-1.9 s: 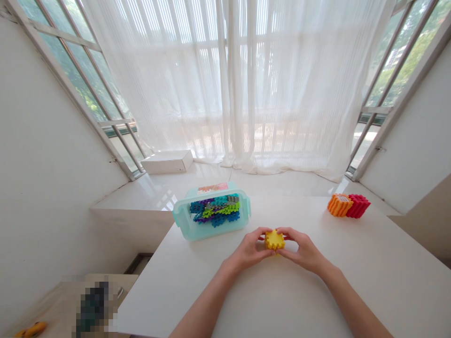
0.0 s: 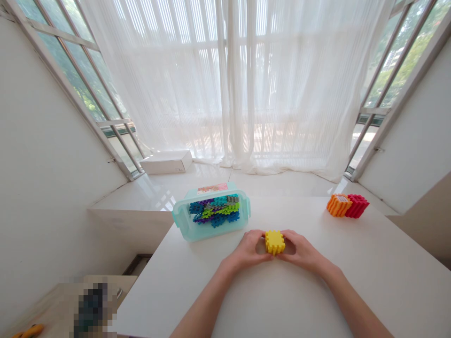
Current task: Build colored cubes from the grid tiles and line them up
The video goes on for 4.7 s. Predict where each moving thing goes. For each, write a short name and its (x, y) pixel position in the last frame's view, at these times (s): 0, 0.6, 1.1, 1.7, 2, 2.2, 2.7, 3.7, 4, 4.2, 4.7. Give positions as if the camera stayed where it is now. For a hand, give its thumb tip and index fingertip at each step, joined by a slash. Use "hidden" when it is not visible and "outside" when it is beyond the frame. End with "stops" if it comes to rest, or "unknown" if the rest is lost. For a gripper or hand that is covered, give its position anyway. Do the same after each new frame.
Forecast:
yellow grid tile stack: (275, 242) (275, 243) (274, 243) (275, 244) (275, 242) (274, 243) (275, 243) (274, 245) (276, 243) (276, 242) (294, 223)
left hand: (273, 259)/(270, 237) (272, 261)/(272, 237) (272, 261)/(272, 240) (274, 260)/(271, 233) (274, 254)/(271, 234) (275, 254)/(271, 235) (275, 256)/(273, 234) (270, 261)/(270, 233) (270, 259)/(271, 233) (272, 257)/(273, 233) (290, 235)/(287, 214)
right hand: (280, 255)/(274, 240) (280, 257)/(275, 243) (279, 257)/(274, 242) (282, 253)/(277, 231) (281, 249)/(276, 231) (281, 250)/(277, 232) (282, 250)/(277, 234) (285, 243)/(281, 225) (296, 231)/(289, 220) (302, 229)/(293, 222) (280, 246)/(283, 254)

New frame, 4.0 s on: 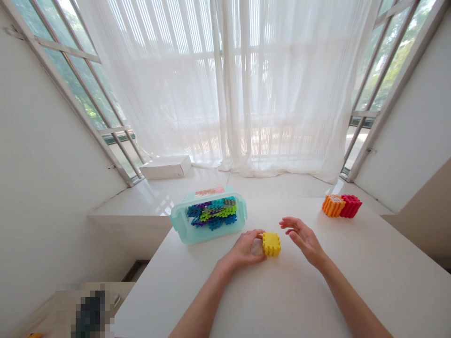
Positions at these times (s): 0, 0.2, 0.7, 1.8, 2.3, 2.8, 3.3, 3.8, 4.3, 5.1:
yellow grid tile stack: (271, 244) (271, 243) (290, 223) (318, 207) stops
turquoise grid tile: hidden hidden hidden hidden hidden (218, 204) (241, 217) (267, 244) stops
left hand: (266, 259)/(267, 234) (268, 258)/(269, 234) (286, 235)/(283, 215) (316, 222)/(307, 199) (244, 219)/(246, 218) (217, 208)/(218, 203) (237, 225)/(243, 222) (263, 254)/(267, 241) (261, 247)/(262, 236) (215, 210)/(219, 205)
right hand: (289, 232)/(283, 220) (294, 229)/(287, 222) (274, 246)/(277, 254) (287, 230)/(287, 238) (292, 224)/(287, 235) (290, 219)/(288, 229) (286, 222)/(284, 231) (278, 237)/(277, 239) (275, 255)/(268, 244) (275, 250)/(270, 245)

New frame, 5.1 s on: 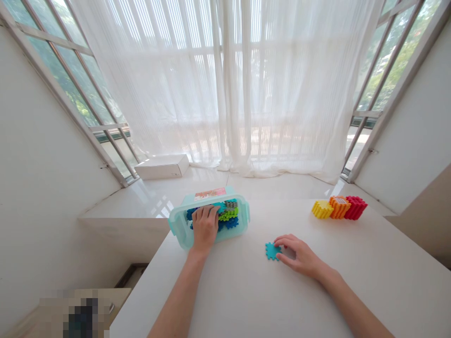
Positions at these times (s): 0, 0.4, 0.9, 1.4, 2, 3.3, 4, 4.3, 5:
turquoise grid tile: (219, 207) (239, 220) (274, 246) (274, 244) (277, 250) (273, 250) stops
left hand: (216, 213)/(220, 208) (236, 224)/(239, 222) (271, 251)/(271, 252) (269, 245)/(270, 240) (275, 262)/(277, 244) (269, 266)/(274, 254) stops
right hand: (280, 256)/(275, 250) (279, 255)/(274, 246) (274, 256)/(272, 241) (281, 242)/(277, 243) (285, 257)/(279, 242) (277, 260)/(272, 249) (279, 262)/(272, 250) (283, 261)/(273, 251) (279, 262)/(273, 253)

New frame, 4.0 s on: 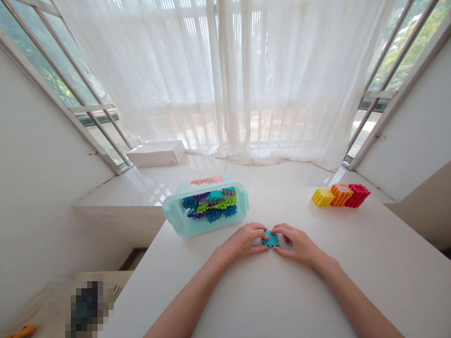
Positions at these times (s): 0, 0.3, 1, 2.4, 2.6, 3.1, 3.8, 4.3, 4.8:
turquoise grid tile: (215, 195) (215, 195) (215, 195) (225, 201) (254, 219) (270, 235) (270, 238) (270, 237) (273, 234)
left hand: (268, 250)/(270, 243) (267, 252)/(269, 244) (267, 250)/(269, 242) (223, 207)/(227, 204) (247, 224)/(254, 223) (269, 247)/(272, 233) (267, 249)/(269, 236) (267, 249)/(269, 237) (268, 252)/(270, 227)
right hand: (277, 249)/(271, 237) (281, 247)/(272, 238) (278, 248)/(271, 240) (279, 234)/(276, 230) (276, 241)/(275, 230) (276, 244)/(272, 228) (277, 247)/(270, 232) (277, 246)/(271, 232) (280, 241)/(275, 227)

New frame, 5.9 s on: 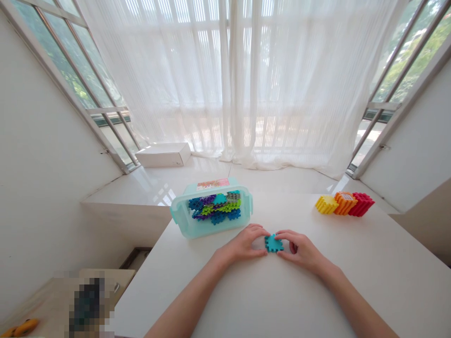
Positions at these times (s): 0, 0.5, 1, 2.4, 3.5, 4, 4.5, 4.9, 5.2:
turquoise grid tile: (220, 199) (220, 199) (220, 199) (220, 199) (220, 199) (220, 198) (276, 237) stops
left hand: (268, 255)/(273, 238) (264, 244)/(268, 237) (264, 248)/(270, 242) (265, 254)/(269, 240) (235, 211)/(237, 206) (219, 204)/(220, 198) (268, 247)/(276, 246) (275, 252)/(276, 227) (274, 254)/(277, 235)
right hand: (281, 253)/(274, 241) (281, 253)/(274, 241) (280, 253)/(273, 242) (279, 254)/(273, 243) (281, 246)/(278, 230) (283, 240)/(279, 233) (277, 249)/(276, 231) (282, 249)/(277, 229) (284, 252)/(276, 232)

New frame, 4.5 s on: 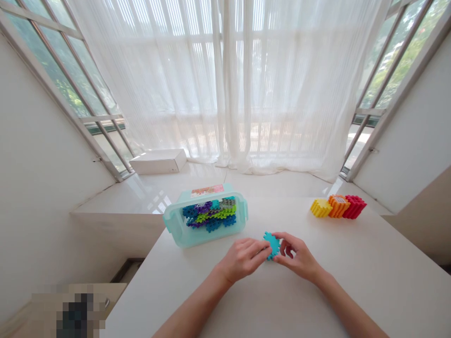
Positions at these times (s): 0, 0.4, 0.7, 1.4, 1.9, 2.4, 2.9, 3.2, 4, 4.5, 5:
turquoise grid tile: (216, 204) (216, 204) (216, 204) (216, 204) (216, 204) (216, 204) (216, 204) (216, 204) (216, 204) (217, 206) (250, 222)
left hand: (263, 255)/(271, 253) (271, 260)/(271, 233) (270, 262)/(272, 241) (265, 262)/(268, 248) (266, 262)/(267, 251) (265, 262)/(266, 251) (267, 262)/(266, 241) (224, 215)/(225, 212) (215, 210)/(214, 203) (215, 210)/(216, 204) (241, 230)/(246, 224)
right hand: (273, 256)/(271, 237) (278, 256)/(273, 236) (280, 259)/(271, 238) (278, 259)/(271, 246) (278, 259)/(272, 250) (278, 260)/(271, 249) (278, 261)/(272, 243) (280, 249)/(277, 233) (279, 248)/(274, 240) (279, 248)/(274, 245) (279, 245)/(276, 235)

